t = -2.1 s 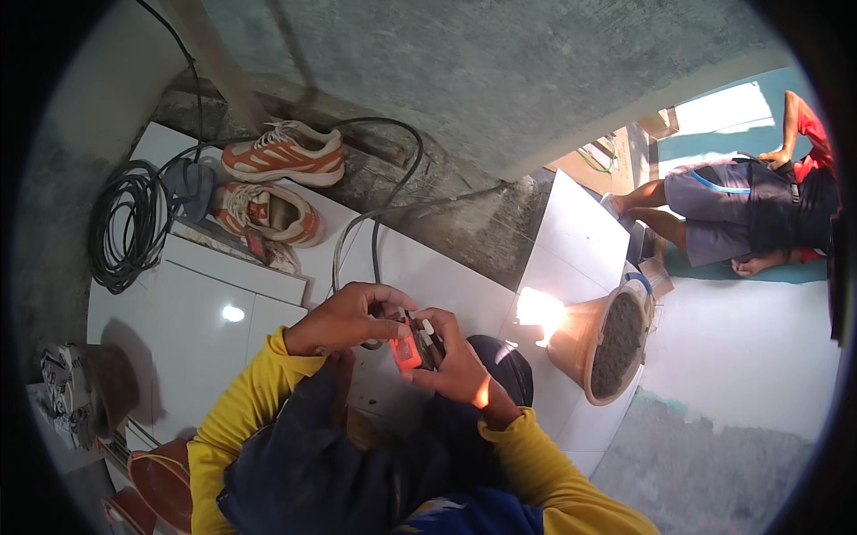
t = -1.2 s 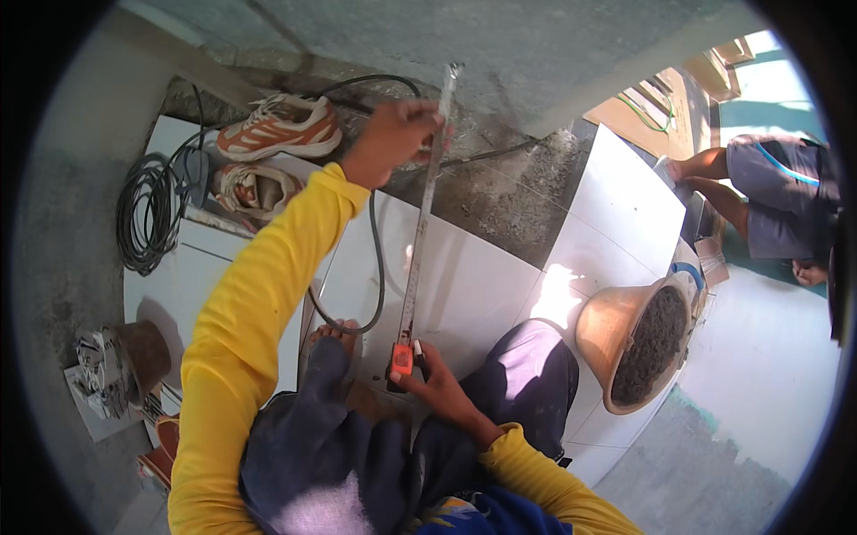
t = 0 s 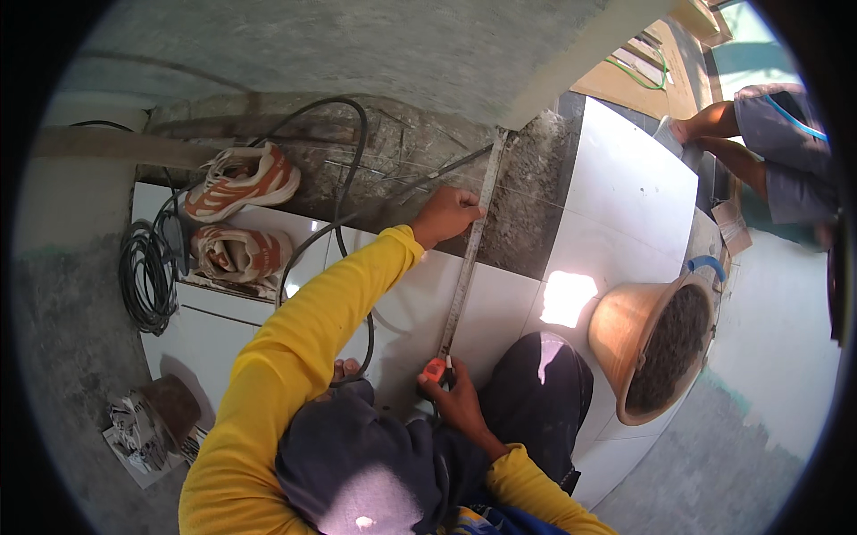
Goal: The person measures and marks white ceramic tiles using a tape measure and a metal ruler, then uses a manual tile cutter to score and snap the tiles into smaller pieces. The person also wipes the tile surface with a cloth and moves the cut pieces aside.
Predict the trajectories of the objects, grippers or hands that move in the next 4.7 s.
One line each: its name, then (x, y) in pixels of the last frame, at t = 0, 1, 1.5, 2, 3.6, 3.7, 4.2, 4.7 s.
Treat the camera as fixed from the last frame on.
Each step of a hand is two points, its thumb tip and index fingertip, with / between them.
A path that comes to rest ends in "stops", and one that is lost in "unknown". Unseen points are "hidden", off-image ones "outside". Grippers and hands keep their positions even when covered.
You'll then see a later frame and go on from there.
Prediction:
orange and black tape measure: (434, 372) (434, 372) (433, 371) (432, 377) (241, 336) (242, 332) stops
left hand: (482, 211)/(480, 212) (479, 238)/(474, 239) (477, 237)/(474, 236) (474, 235)/(468, 237) (291, 434)/(292, 430) (289, 435)/(290, 432) stops
right hand: (421, 377)/(443, 358) (423, 375)/(439, 360) (422, 375)/(439, 360) (420, 387)/(437, 363) (255, 324)/(239, 328) (259, 316)/(241, 322) (274, 300)/(241, 303) (275, 303)/(245, 303)

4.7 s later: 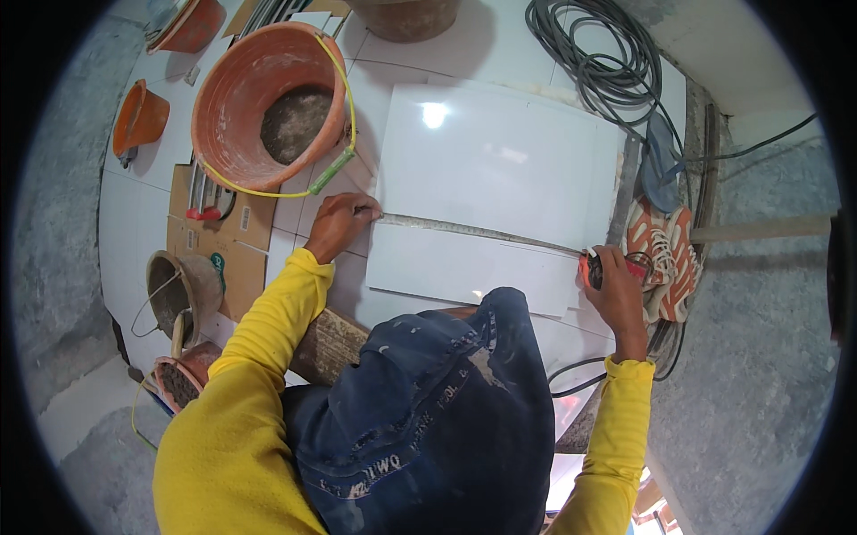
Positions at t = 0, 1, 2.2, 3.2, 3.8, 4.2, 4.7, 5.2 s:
orange and black tape measure: (591, 270) (594, 271) (594, 270) (588, 273) (581, 366) stops
black marker pen: hidden (537, 263) (537, 263) (613, 256) (600, 372) (627, 253) (562, 292) (514, 284)
metal try square with red handle: (620, 214) (620, 214) (620, 214) (620, 214) (620, 214) (620, 214) (558, 236) (492, 202)
left hand: (372, 212)/(372, 209) (374, 212)/(373, 209) (375, 213)/(373, 210) (373, 211)/(371, 207) (522, 274)/(529, 263) (509, 249)/(509, 241) (484, 150)/(486, 151) (503, 168)/(494, 169)
right hand: (589, 285)/(598, 250) (523, 254)/(524, 251) (520, 254)/(521, 251) (589, 282)/(593, 252) (567, 363)/(589, 355) (616, 273)/(621, 253) (541, 301)/(551, 268) (470, 288)/(483, 265)

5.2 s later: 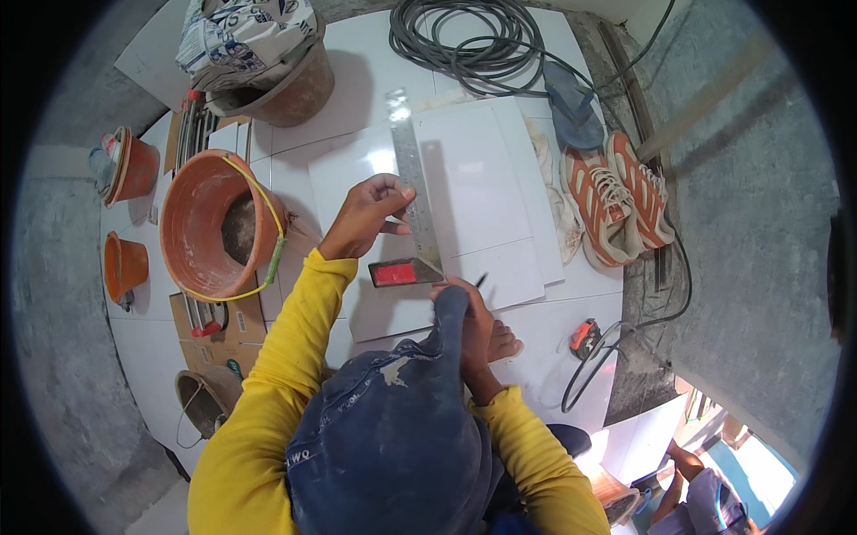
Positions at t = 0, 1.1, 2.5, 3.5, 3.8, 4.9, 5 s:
black marker pen: (477, 286) (418, 263) (429, 267) stops
metal try square with red handle: (420, 225) (427, 220) (436, 220) stops
left hand: (414, 191)/(410, 196) (419, 192)/(413, 140) (424, 191)/(412, 141) unknown
right hand: (437, 307)/(442, 282) (418, 281)/(407, 262) (428, 283)/(417, 266) (431, 281)/(420, 266) stops

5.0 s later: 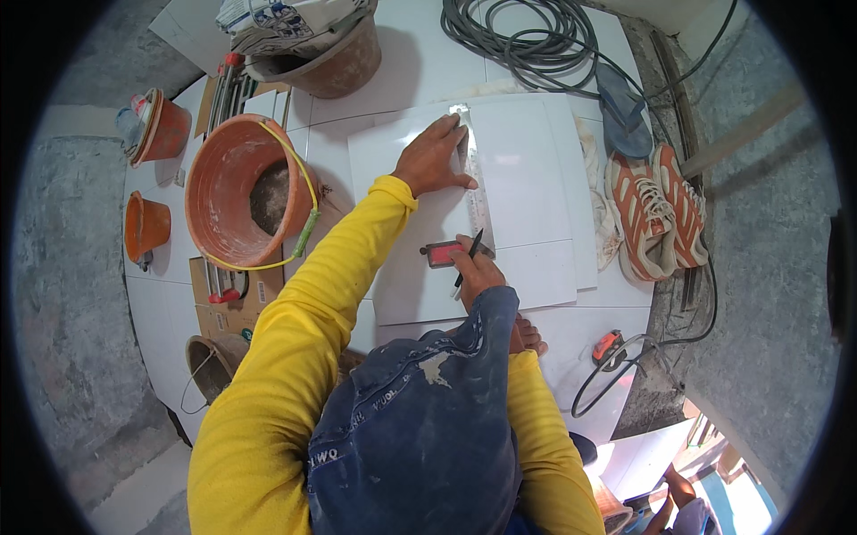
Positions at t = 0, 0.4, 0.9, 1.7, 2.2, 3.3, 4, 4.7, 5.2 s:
black marker pen: (467, 261) (468, 261) (514, 238) (489, 122) (490, 125) (519, 271) (515, 275) (513, 170) (595, 275)
right hand: (470, 271)/(455, 254) (470, 271)/(455, 254) (497, 238)/(497, 219) (487, 118)/(486, 111) (484, 123)/(485, 118) (515, 268)/(513, 256) (512, 274)/(511, 261) (503, 171)/(508, 162) (588, 276)/(592, 268)

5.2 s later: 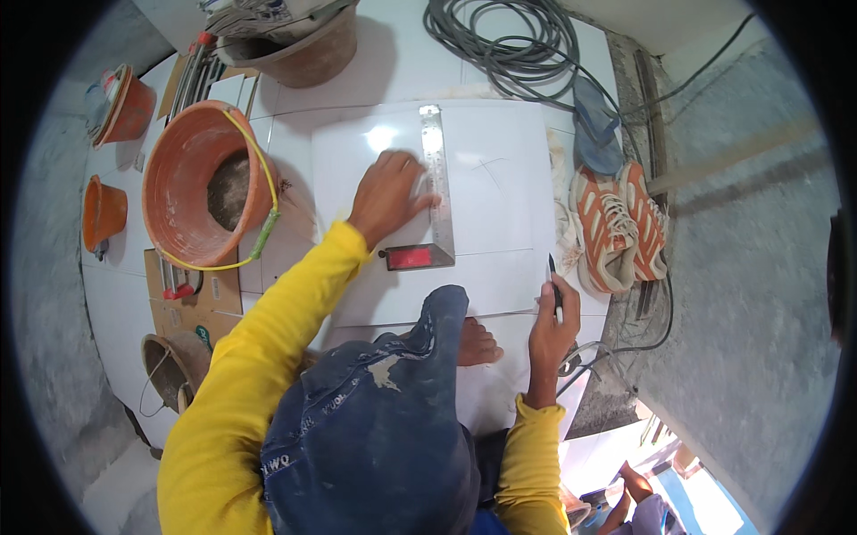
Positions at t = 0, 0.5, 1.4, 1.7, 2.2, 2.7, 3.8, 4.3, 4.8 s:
black marker pen: (554, 285) (560, 344) (539, 340) stops
metal try square with red handle: (441, 214) (445, 204) (387, 66) stops
white ceramic tile with a dark dot: (427, 210) (427, 210) (436, 205) (437, 207) (473, 206) (669, 382) (639, 489) (643, 505) outside
left hand: (431, 209)/(420, 172) (400, 249)/(411, 225) (364, 115)/(345, 103) (347, 126)/(320, 123) (335, 69)/(326, 83) (756, 199)/(738, 149) outside/(742, 517) outside outside
right hand: (547, 286)/(551, 278) (567, 328)/(554, 339) (505, 319)/(493, 317) (501, 309)/(489, 309) (502, 319)/(513, 308) (575, 455)/(590, 449) outside outside outside

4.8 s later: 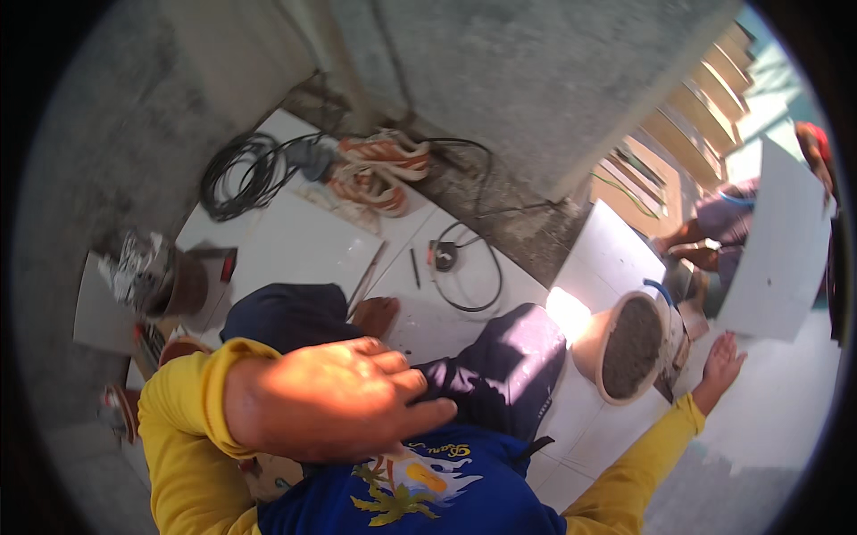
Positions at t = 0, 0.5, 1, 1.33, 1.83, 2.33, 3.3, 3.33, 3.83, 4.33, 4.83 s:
gray mortar bucket with trowel: (276, 524) (276, 524) (276, 524) (276, 524) (276, 524) (276, 524) (281, 532) (282, 530) (235, 534) outside outside
left hand: (399, 443)/(449, 402) (382, 425)/(401, 396) (407, 416)/(401, 405) (398, 320)/(383, 316) outside outside outside outside outside unknown
right hand: (751, 352)/(741, 338) (472, 316)/(473, 310) (415, 310)/(422, 317) (477, 434)/(477, 422) (574, 507)/(566, 479) (569, 533)/(562, 501) outside/(536, 509) outside/(531, 510) outside/(512, 507) (523, 498)/(525, 471) (524, 474)/(525, 441)

